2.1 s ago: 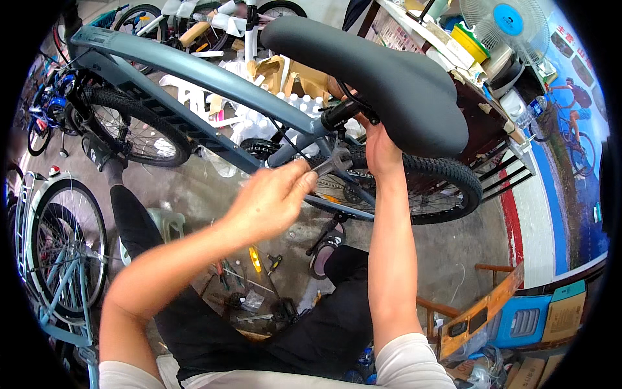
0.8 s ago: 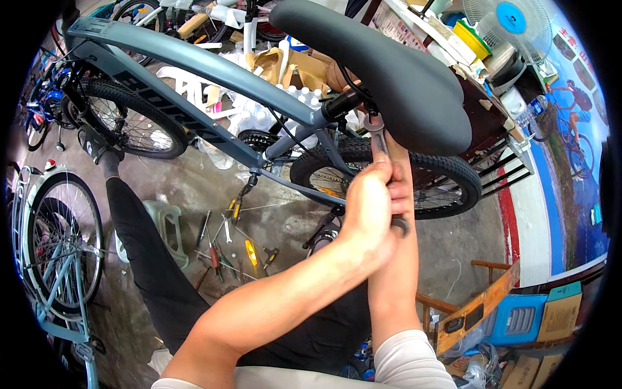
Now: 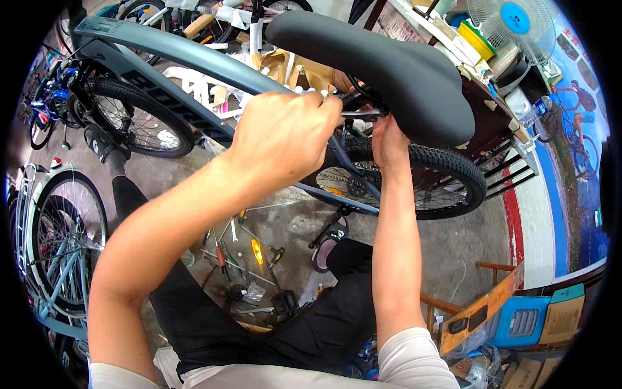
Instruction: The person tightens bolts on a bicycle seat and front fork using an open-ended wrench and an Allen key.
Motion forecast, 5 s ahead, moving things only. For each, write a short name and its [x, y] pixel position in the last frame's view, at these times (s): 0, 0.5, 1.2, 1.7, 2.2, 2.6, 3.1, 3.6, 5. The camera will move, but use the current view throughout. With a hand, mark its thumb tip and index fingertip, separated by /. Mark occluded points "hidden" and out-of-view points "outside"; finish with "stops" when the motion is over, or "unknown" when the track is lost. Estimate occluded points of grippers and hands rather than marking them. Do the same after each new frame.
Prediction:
steel open-ended wrench: [345, 114] [349, 118] [392, 176] [328, 138] [336, 112] [339, 96] [342, 109] [395, 176] [244, 274]
grey-blue mountain bike with black saddle: [248, 83] [266, 96] [275, 112] [253, 86] [238, 77] [212, 68] [249, 86] [271, 110] [268, 149]
left hand: [332, 119]/[318, 117] [342, 125]/[330, 129] [389, 151]/[412, 156] [365, 115]/[358, 139] [310, 118]/[314, 110] [304, 97]/[325, 88] [326, 115]/[330, 106] [393, 153]/[404, 159] [240, 282]/[239, 281]
right hand: [396, 97]/[380, 80] [396, 98]/[382, 83] [390, 107]/[381, 94] [394, 97]/[385, 81] [385, 99]/[379, 83] [388, 98]/[383, 83] [391, 98]/[379, 82] [385, 99]/[379, 85] [418, 82]/[396, 63]

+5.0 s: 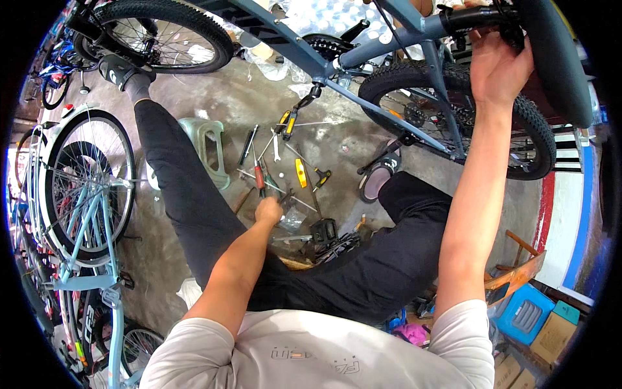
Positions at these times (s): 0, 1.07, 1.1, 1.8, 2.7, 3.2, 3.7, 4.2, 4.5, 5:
grey-blue mountain bike with black saddle: [335, 58] [390, 10] [392, 9] outside outside [367, 3] outside outside outside [374, 9]
left hand: [277, 207]/[275, 205] outside unknown
right hand: [525, 33]/[502, 3] [499, 43]/[461, 7] [497, 37]/[459, 5] [476, 43]/[457, 17] [482, 30]/[460, 8] [450, 25]/[443, 12] [478, 31]/[456, 9] [478, 30]/[454, 7] [473, 25]/[451, 6] [461, 26]/[456, 13]

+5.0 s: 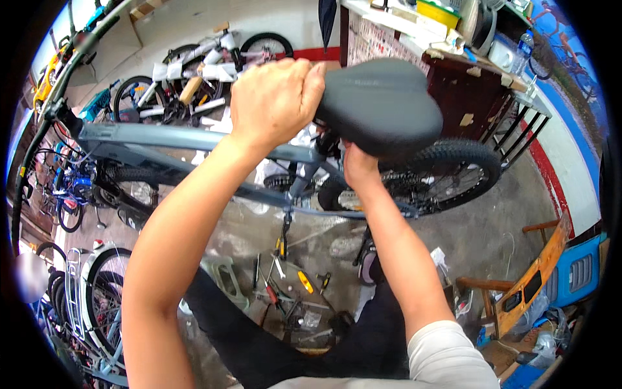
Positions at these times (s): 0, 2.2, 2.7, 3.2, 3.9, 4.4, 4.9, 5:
steel open-ended wrench: hidden [296, 306] [302, 297] [323, 253] [363, 153] [352, 149] [327, 147] [348, 156]
grey-blue mountain bike with black saddle: [277, 158] hidden [276, 192] [270, 154] [276, 151] [275, 150] [255, 146] [269, 150]
left hand: [321, 70]/[301, 84] [305, 318]/[297, 312] [308, 310]/[299, 307] [326, 256]/[322, 249] [363, 156]/[371, 164] [350, 157]/[348, 156] [328, 159]/[327, 162] [348, 165]/[350, 172]

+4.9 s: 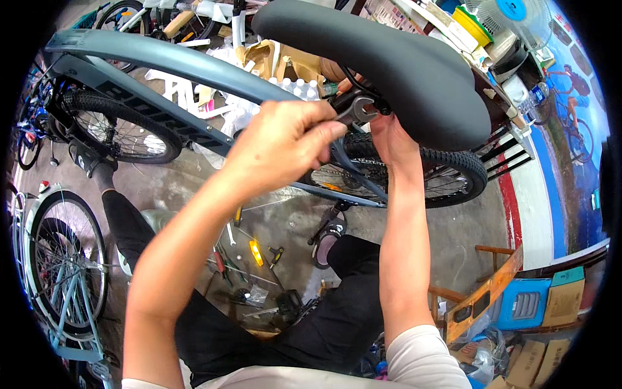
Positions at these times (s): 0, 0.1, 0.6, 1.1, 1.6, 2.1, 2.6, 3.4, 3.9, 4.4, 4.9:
steel open-ended wrench: [342, 118] [361, 134] [391, 167] [387, 148] [384, 132] [381, 118] hidden hidden [368, 122] [385, 131] [374, 114]
grey-blue mountain bike with black saddle: [248, 92] [267, 101] [269, 107] [272, 108] [256, 104] [263, 105] [257, 102] [258, 103] [243, 97] [267, 111] [241, 92]
left hand: [340, 132]/[335, 134] [360, 145]/[357, 153] [393, 142]/[404, 155] [379, 140]/[375, 135] [386, 142]/[382, 148] [405, 141]/[401, 147] [412, 139]/[409, 137] [384, 134]/[380, 136] [351, 130]/[341, 130] [385, 139]/[391, 152] [352, 121]/[341, 118]
right hand: [391, 90]/[376, 72] [396, 93]/[374, 71] [407, 100]/[371, 88] [430, 95]/[409, 90] [417, 92]/[399, 88] [429, 98]/[412, 92] [419, 96]/[403, 90] [424, 93]/[409, 87] [411, 84]/[380, 71] [414, 84]/[365, 76] [414, 84]/[378, 71]

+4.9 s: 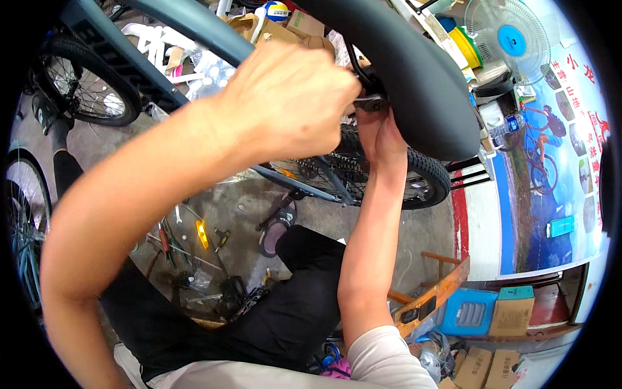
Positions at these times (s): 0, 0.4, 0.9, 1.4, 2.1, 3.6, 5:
steel open-ended wrench: [360, 103] [345, 114] [344, 124] [322, 133] hidden outside [181, 249]
grey-blue mountain bike with black saddle: [219, 53] [238, 72] [237, 70] [238, 74] [232, 66] [256, 80] [208, 97]
left hand: [335, 105]/[323, 101] [339, 126]/[322, 136] [342, 132]/[330, 142] [312, 145]/[293, 143] [200, 285]/[193, 276] outside/[177, 48] [190, 254]/[179, 261]
right hand: [405, 83]/[369, 62] [403, 79]/[356, 59] [372, 93]/[353, 76] [366, 105]/[367, 83] [394, 99]/[342, 72] [364, 72]/[332, 59] [409, 84]/[387, 52]

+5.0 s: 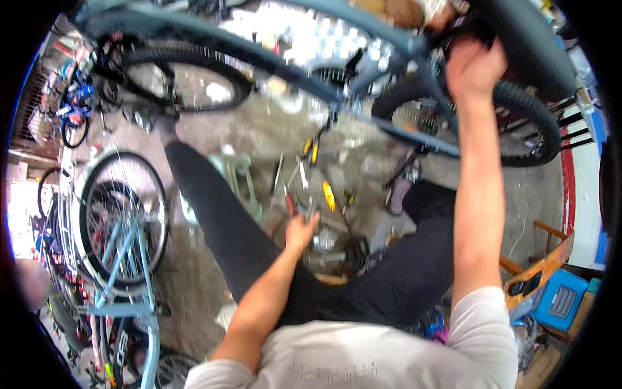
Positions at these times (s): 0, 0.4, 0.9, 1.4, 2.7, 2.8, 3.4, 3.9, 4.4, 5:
steel open-ended wrench: [309, 212] [310, 218] [243, 220] [184, 191] [174, 192] [173, 194] [144, 121] [129, 10] hidden [133, 108]
grey-blue mountain bike with black saddle: [326, 63] [264, 69] [205, 127] [217, 146] [221, 139] [220, 141] [245, 140] [231, 139] [221, 143] [248, 143]
left hand: [318, 216]/[306, 224] [317, 223]/[307, 228] [239, 232]/[239, 224] [216, 229]/[240, 181] [209, 233]/[229, 202] [208, 231]/[227, 199] [102, 180]/[157, 145] [59, 61]/outside unknown
right hand: [502, 27]/outside [485, 110]/[450, 78] [478, 216]/[416, 166] [518, 282]/[490, 222] [509, 281]/[471, 227] [507, 281]/[468, 228] [454, 275]/[403, 222] [440, 269]/[390, 218] [440, 266]/[392, 218] [447, 266]/[395, 221]

